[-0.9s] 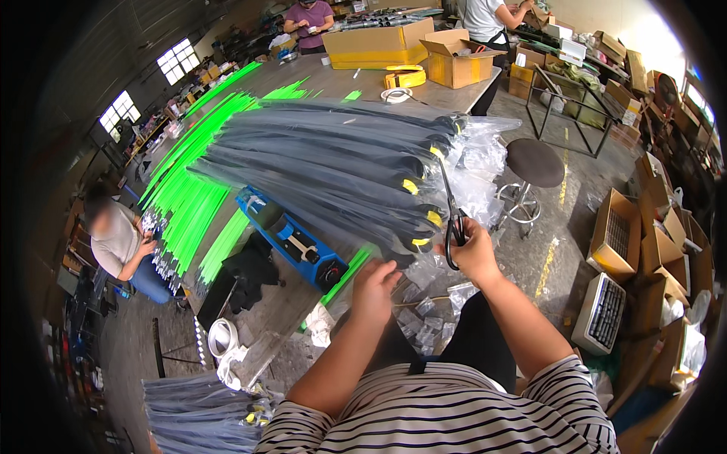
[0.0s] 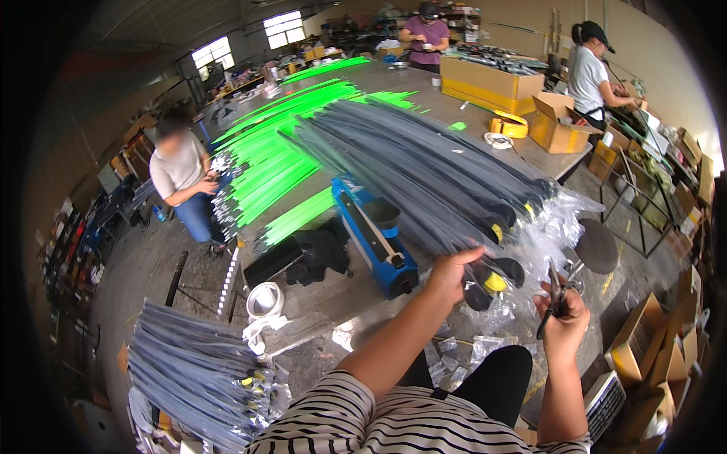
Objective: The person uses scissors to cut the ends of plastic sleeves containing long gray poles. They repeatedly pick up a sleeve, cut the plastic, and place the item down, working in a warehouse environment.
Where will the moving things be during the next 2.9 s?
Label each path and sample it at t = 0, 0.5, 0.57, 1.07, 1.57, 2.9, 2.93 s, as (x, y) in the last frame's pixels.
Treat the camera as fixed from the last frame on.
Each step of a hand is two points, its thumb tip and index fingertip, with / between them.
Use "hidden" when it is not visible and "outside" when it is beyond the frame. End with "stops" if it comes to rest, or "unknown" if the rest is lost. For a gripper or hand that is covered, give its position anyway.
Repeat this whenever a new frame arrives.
plastic sleeve of gray poles: (389, 207) (412, 137) (384, 128) (132, 285) (196, 319) (201, 310) (201, 310)
black-handled scissors: (554, 297) (600, 344) (598, 331) (512, 334) hidden hidden hidden
left hand: (481, 249)/(478, 246) (526, 279)/(514, 245) (499, 287)/(483, 248) (184, 311)/(182, 303) (233, 317)/(236, 313) (224, 322)/(221, 327) (215, 320)/(213, 324)
right hand: (538, 302)/(547, 302) (576, 327)/(581, 316) (571, 324)/(576, 322) (502, 330)/(496, 335) (492, 339)/(487, 346) (507, 366)/(506, 366) (507, 363)/(505, 367)

